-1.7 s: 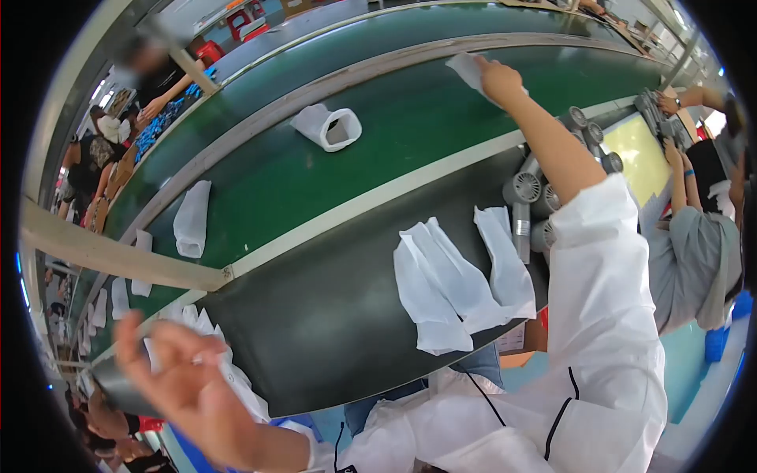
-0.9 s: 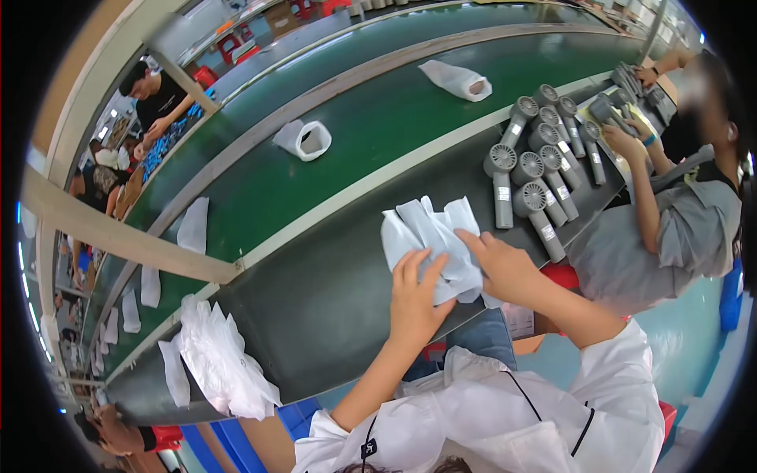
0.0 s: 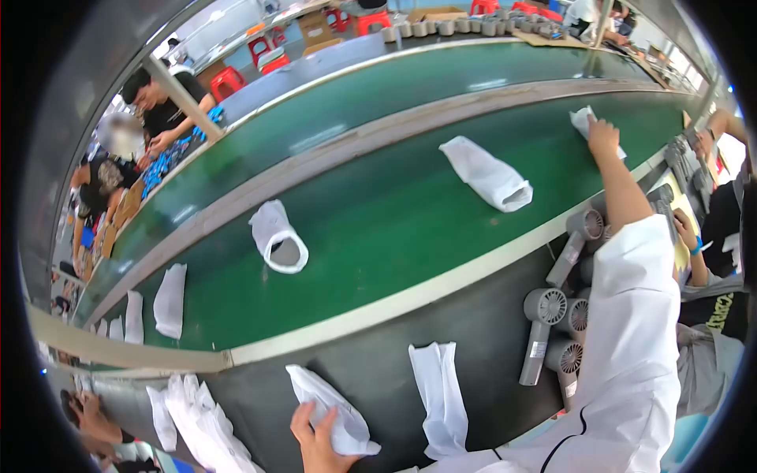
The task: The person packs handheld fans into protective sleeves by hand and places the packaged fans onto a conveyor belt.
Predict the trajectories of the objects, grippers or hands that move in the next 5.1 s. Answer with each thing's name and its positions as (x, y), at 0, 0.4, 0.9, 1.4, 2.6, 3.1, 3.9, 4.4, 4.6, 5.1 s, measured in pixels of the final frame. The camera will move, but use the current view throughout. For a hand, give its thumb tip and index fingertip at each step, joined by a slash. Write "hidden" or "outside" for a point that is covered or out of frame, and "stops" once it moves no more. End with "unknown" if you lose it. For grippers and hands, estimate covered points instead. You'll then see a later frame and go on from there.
fan in white sleeve: (588, 127) (591, 218) stops
fan in white sleeve: (335, 412) (329, 406) (301, 413) stops
fan in white sleeve: (440, 400) (440, 400) (328, 399) stops
gray handheld fan: (568, 369) (568, 369) (568, 369) (568, 369) (567, 455) outside (407, 436) (408, 435) (409, 431) (414, 415)
white protective sleeve: hidden hidden hidden (212, 431) (374, 419) (389, 406) (392, 417) (399, 421) (417, 411) (398, 421)
left hand: (361, 436)/(332, 413) (348, 451)/(338, 421) (236, 472)/(220, 469) (214, 455)/(212, 454) (344, 440)/(356, 419) (366, 458)/(388, 426) (385, 469)/(369, 472) outside (389, 469)/(375, 472) (419, 467)/(390, 437)
right hand: (594, 129)/(590, 116) (482, 329)/(482, 296) (329, 446)/(294, 422) outside outside outside outside (396, 470)/(407, 469) (394, 461)/(405, 464) (410, 468)/(423, 445)

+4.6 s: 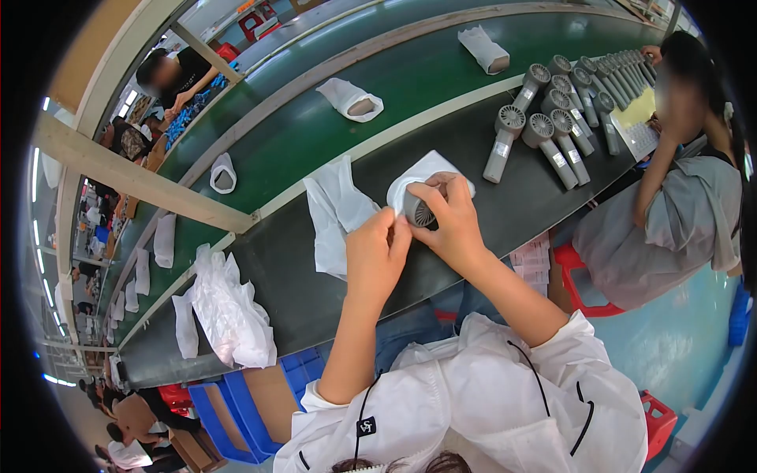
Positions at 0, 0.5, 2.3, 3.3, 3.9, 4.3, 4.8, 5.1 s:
fan in white sleeve: (184, 325) (184, 325) (184, 325) (289, 295) outside (561, 22) (546, 32) (546, 32)
gray handheld fan: (420, 208) (422, 191) (537, 25) (493, 51) stops
white protective sleeve: (423, 181) (410, 199) (537, 25) (492, 46) stops
left hand: (403, 219)/(392, 231) (433, 226)/(401, 185) (216, 306)/(208, 299) (244, 327)/(230, 290) (310, 209)/(288, 183) (289, 175)/(280, 158) (357, 226)/(360, 216) (351, 257)/(346, 245)
right hand: (408, 219)/(414, 187) (419, 190)/(426, 165) (528, 25)/(535, 14) (316, 281)/(266, 279) (564, 28)/(570, 25) (573, 42)/(572, 24) (509, 136)/(508, 110) (489, 132)/(485, 103)

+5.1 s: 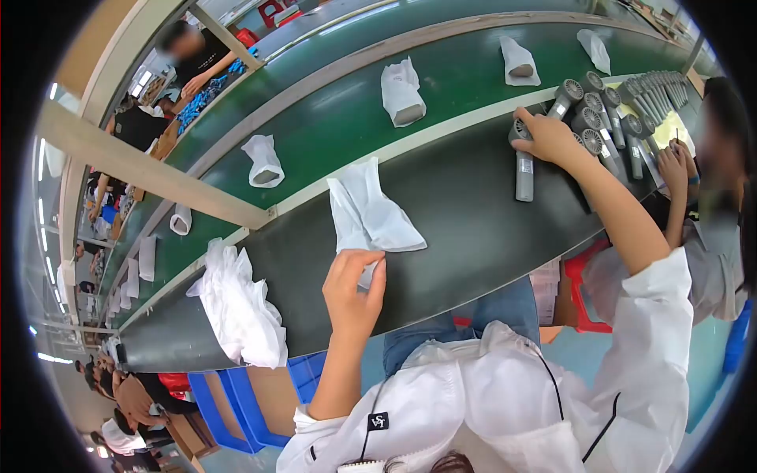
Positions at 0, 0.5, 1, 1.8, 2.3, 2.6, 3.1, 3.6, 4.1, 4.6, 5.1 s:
gray handheld fan: (523, 156) (514, 228) (532, 227) (524, 227) (523, 230) (521, 230) (539, 246) (578, 253) (570, 256) (512, 248) (505, 244)
stack of white sleeves: (240, 305) (240, 305) (240, 305) (240, 296) (300, 226) (305, 230) stops
white protective sleeve: hidden hidden hidden hidden hidden (256, 227) (337, 235) (570, 218) (555, 243) (548, 255) (530, 241)
left hand: (383, 266)/(379, 254) (388, 220)/(394, 207) (401, 258)/(401, 247) (264, 308)/(236, 293) (323, 223)/(307, 200) (275, 247)/(267, 231) (325, 230)/(312, 207) (497, 209)/(496, 198) (483, 208)/(478, 216) (477, 220)/(468, 224) (477, 225)/(461, 211)
right hand: (524, 145)/(522, 115) (530, 249)/(555, 187) (543, 240)/(576, 209) (545, 222)/(563, 211) (543, 224)/(561, 211) (541, 224)/(558, 210) (577, 260)/(585, 205) (577, 280)/(636, 252) (551, 280)/(613, 260) (489, 263)/(505, 245) (477, 247)/(482, 209)

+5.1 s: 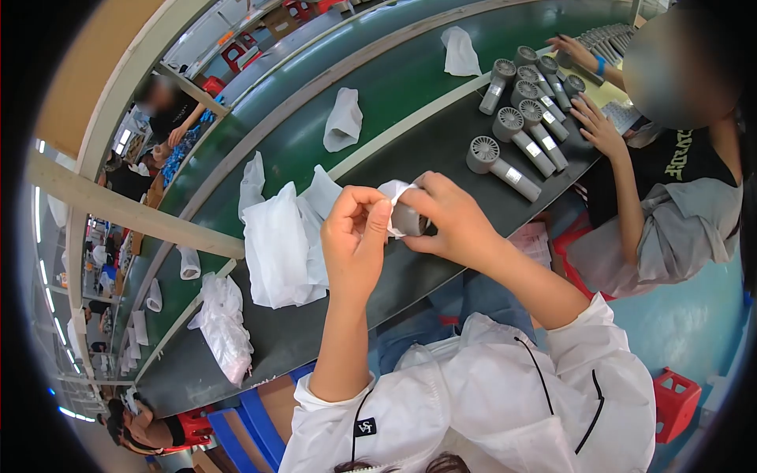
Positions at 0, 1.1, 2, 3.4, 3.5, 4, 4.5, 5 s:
gray handheld fan: (408, 218) (381, 223) (403, 184) (459, 63) stops
white protective sleeve: (395, 201) (381, 223) (404, 184) (455, 56) stops
gray handheld fan: hidden hidden hidden (409, 205) (419, 201) (409, 198) (442, 187) (399, 228)
white protective sleeve: hidden hidden hidden (291, 228) (299, 227) (348, 208) (379, 218) (384, 206)
left hand: (393, 209)/(378, 201) (434, 245)/(389, 213) (415, 250)/(395, 219) (309, 238)/(305, 244) (302, 220)/(299, 227) (359, 204)/(342, 205) (376, 196)/(373, 211) (376, 211)/(370, 230)
right hand: (413, 233)/(403, 196) (411, 202)/(420, 201) (437, 185)/(404, 146) (435, 212)/(423, 145) (458, 200)/(447, 129) (469, 210)/(473, 136) (452, 227)/(493, 160) (408, 252)/(388, 220)

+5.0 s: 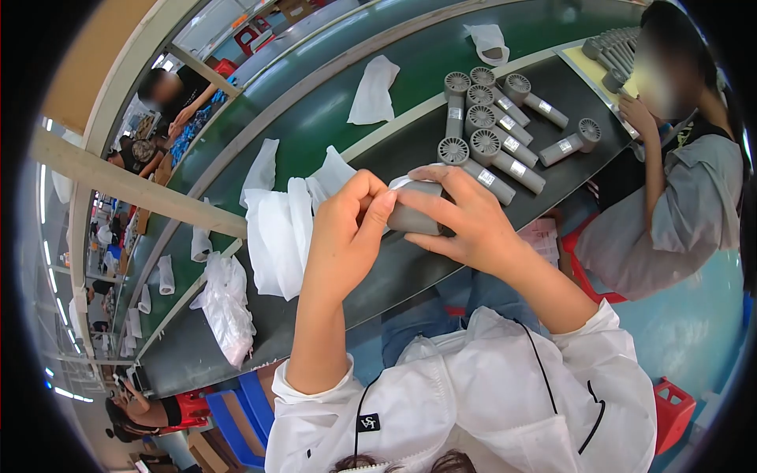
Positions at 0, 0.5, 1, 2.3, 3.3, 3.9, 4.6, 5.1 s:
gray handheld fan: (414, 208) (411, 236) (366, 225) (303, 252) (477, 24) (431, 44) stops
white protective sleeve: (400, 184) (392, 223) (353, 230) (303, 256) (479, 24) (437, 39) stops
gray handheld fan: (504, 158) (504, 158) (504, 158) (504, 158) (504, 158) (488, 153) (477, 206) (481, 189)
white protective sleeve: hidden hidden hidden hidden hidden hidden (281, 207) (317, 204)
left hand: (389, 191)/(383, 211) (389, 192)/(386, 215) (420, 241)/(391, 203) (446, 307)/(444, 247) (374, 222)/(366, 199) (359, 244)/(353, 231) (246, 198)/(248, 192) (273, 189)/(271, 176)
right hand: (420, 236)/(402, 201) (408, 234)/(408, 189) (392, 221)/(391, 193) (410, 249)/(426, 200) (493, 29)/(496, 21) (481, 163)/(468, 136) (506, 207)/(498, 128) (516, 217)/(549, 141)

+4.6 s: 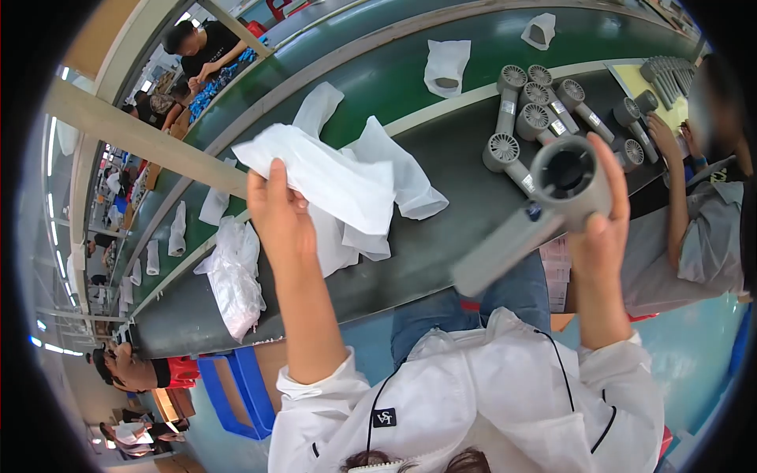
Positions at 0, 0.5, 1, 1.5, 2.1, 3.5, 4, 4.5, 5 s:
gray handheld fan: (538, 210) (550, 193) (504, 191) (471, 216) (438, 206) (444, 226) (487, 228) (545, 26) (525, 27)
white protective sleeve: (319, 177) (367, 179) (399, 154) (393, 150) (429, 175) (447, 229) (490, 223) (544, 26) (524, 26)
left hand: (281, 162)/(283, 155) (318, 156)/(314, 140) (363, 185)/(377, 152) (394, 180)/(395, 171) (411, 195)/(388, 220) (459, 272)/(429, 212) (458, 271)/(457, 237) (319, 225)/(296, 208) (313, 217)/(280, 186)
right hand: (592, 225)/(579, 138) (596, 236)/(621, 162) (489, 238)/(558, 190) (456, 252)/(497, 248) (449, 232)/(427, 215) (466, 177)/(477, 188) (514, 263)/(482, 208) (545, 26)/(556, 20) (526, 176)/(527, 142)

